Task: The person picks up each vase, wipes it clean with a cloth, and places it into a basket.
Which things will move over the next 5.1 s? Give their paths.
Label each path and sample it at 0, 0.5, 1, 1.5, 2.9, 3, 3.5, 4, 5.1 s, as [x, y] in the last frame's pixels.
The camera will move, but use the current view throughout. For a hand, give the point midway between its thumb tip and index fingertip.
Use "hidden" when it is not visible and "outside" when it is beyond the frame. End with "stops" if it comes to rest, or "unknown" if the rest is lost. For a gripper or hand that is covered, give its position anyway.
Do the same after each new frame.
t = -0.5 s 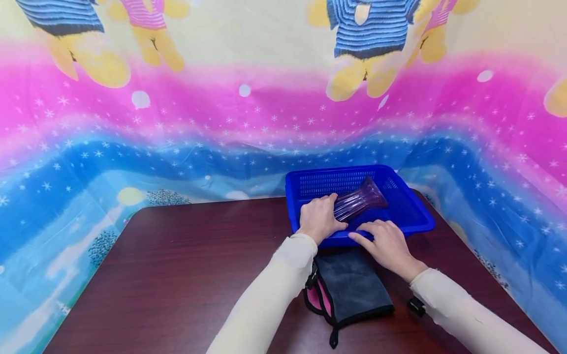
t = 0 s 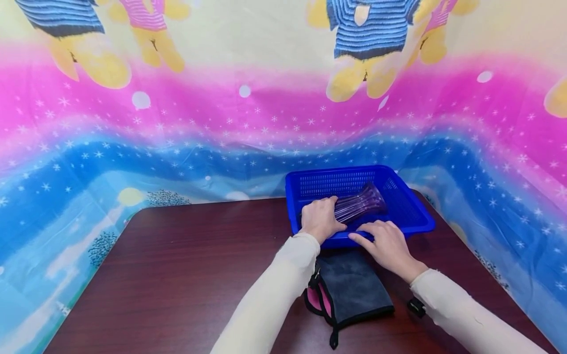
purple glass vase: [347, 208] [346, 213] [346, 214] [346, 216] stops
left hand: [346, 213] [345, 215] [346, 217] [347, 217] [345, 217] [345, 217] [343, 216] [339, 212] [320, 203]

